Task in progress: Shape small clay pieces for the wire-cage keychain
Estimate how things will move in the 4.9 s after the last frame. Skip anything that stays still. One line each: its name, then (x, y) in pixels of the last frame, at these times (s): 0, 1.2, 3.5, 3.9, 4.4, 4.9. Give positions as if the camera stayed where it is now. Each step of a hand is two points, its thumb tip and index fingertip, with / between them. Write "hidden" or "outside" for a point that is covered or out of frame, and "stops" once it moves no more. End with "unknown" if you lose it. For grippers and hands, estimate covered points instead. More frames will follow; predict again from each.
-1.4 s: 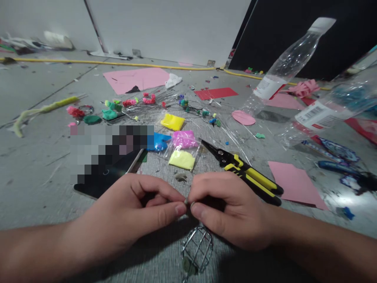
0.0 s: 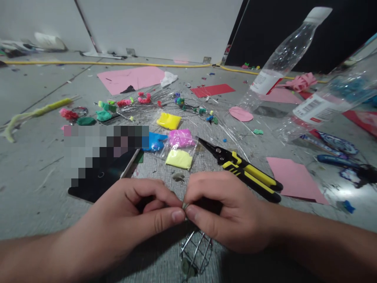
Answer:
small grey-green clay petal: hidden hidden hidden hidden (184, 187) (181, 200)
right hand: (185, 213)/(191, 223) (185, 218)/(200, 232) (188, 191)/(185, 192) (181, 197)/(183, 203) (188, 199)/(191, 211) (174, 237)/(174, 226)

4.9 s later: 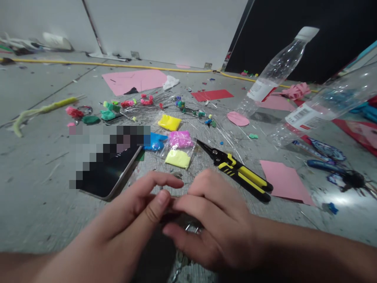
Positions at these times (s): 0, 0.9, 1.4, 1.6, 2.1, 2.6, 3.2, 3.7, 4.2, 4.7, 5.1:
small grey-green clay petal: (178, 194) (173, 219) (176, 209) hidden hidden hidden hidden (175, 202) (186, 183) (180, 182) (181, 182)
left hand: (169, 193)/(173, 187) (187, 227)/(189, 222) (181, 209)/(174, 235) (179, 206)/(163, 241) (197, 221)/(179, 239) (195, 220)/(168, 237) (191, 227)/(164, 237) (193, 215)/(165, 233) (151, 174)/(152, 183) (139, 201)/(157, 202) (150, 197)/(162, 197)
right hand: (171, 224)/(172, 216) (179, 228)/(179, 233) (194, 190)/(197, 201) (184, 191)/(185, 190) (175, 220)/(181, 216) (178, 233)/(163, 223) (175, 224)/(166, 226) (173, 217)/(176, 199) (183, 184)/(188, 191) (175, 186)/(179, 189) (178, 186)/(182, 191)

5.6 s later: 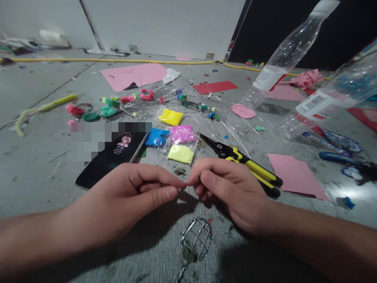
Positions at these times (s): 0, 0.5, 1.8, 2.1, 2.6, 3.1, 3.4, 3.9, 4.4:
small grey-green rolled clay bud: hidden hidden (180, 195) (181, 197) (182, 200) (182, 203) (183, 208) (183, 215) (181, 223)
small grey-green clay petal: (199, 178) (195, 205) (182, 204) (182, 204) hidden hidden hidden hidden hidden
right hand: (191, 177)/(192, 193) (186, 206)/(181, 212) (184, 205)/(193, 222) (185, 205)/(199, 226) (186, 204)/(205, 229) (182, 221)/(206, 235) (179, 221)/(204, 233) (179, 225)/(206, 238) (175, 235)/(211, 242)

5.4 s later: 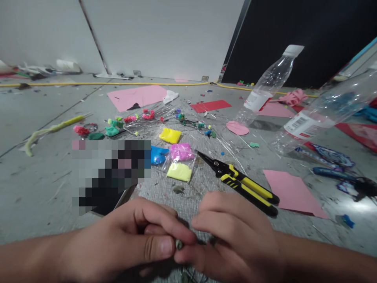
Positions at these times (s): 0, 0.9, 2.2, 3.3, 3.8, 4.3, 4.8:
small grey-green rolled clay bud: (179, 244) hidden hidden (173, 207) stops
small grey-green clay petal: hidden hidden (179, 231) (181, 224) (191, 199) (179, 193) (180, 208)
left hand: (180, 247)/(190, 244) (164, 200)/(160, 197) (180, 234)/(185, 237) (181, 226)/(182, 240) (172, 195)/(160, 214) (171, 185)/(171, 196) (178, 206)/(179, 221)
right hand: (182, 255)/(193, 236) (178, 215)/(183, 217) (188, 234)/(176, 230) (184, 229)/(175, 226) (184, 204)/(187, 206) (189, 199)/(180, 199) (185, 215)/(175, 209)

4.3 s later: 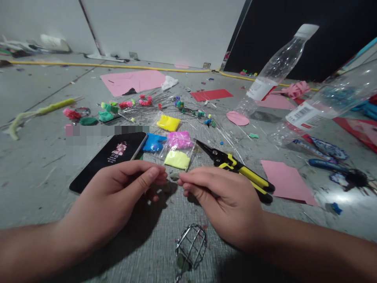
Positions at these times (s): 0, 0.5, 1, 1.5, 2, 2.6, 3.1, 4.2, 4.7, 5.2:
small grey-green clay petal: (175, 178) (176, 193) (174, 177) (179, 178) (179, 179) (178, 189) (175, 184) hidden (171, 231) (180, 208)
left hand: (167, 171)/(167, 182) (174, 191)/(175, 206) (169, 182)/(175, 194) (169, 181)/(169, 175) (166, 176)/(168, 175) (164, 174)/(162, 191) (152, 179)/(166, 179) (183, 211)/(164, 234) (179, 235)/(158, 239) (166, 218)/(161, 242)
right hand: (186, 185)/(176, 185) (181, 200)/(170, 193) (192, 190)/(172, 182) (182, 178)/(180, 184) (184, 180)/(176, 184) (177, 187)/(178, 191) (179, 187)/(171, 185) (176, 227)/(163, 226) (164, 238)/(166, 226) (171, 220)/(173, 203)

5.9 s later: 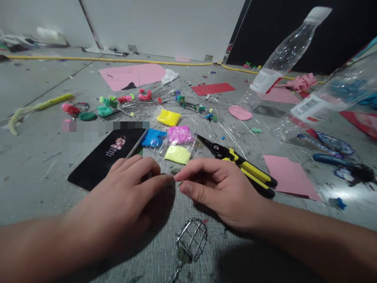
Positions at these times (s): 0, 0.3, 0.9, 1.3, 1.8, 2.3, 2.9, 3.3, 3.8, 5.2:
small grey-green rolled clay bud: (170, 192) (171, 195) (173, 202) (169, 209) (170, 221) (171, 219) (177, 209) (178, 213) (179, 215) (176, 199)
small grey-green clay petal: (180, 183) (190, 169) (194, 222) (188, 216) (178, 223) (179, 220) (182, 209) hidden hidden hidden
left hand: (157, 190)/(169, 189) (154, 186)/(173, 193) (175, 208)/(175, 207) (176, 222)/(168, 213) (177, 238)/(168, 232) (179, 241)/(168, 229) (179, 230)/(178, 214) (182, 216)/(180, 215) (181, 212)/(184, 220) unknown
right hand: (169, 191)/(177, 185) (183, 173)/(185, 180) (190, 230)/(186, 228) (185, 220)/(183, 215) (171, 232)/(180, 230) (174, 226)/(181, 231) (178, 215)/(184, 222) (177, 226)/(184, 231) (175, 227)/(186, 233) (186, 178)/(197, 194)

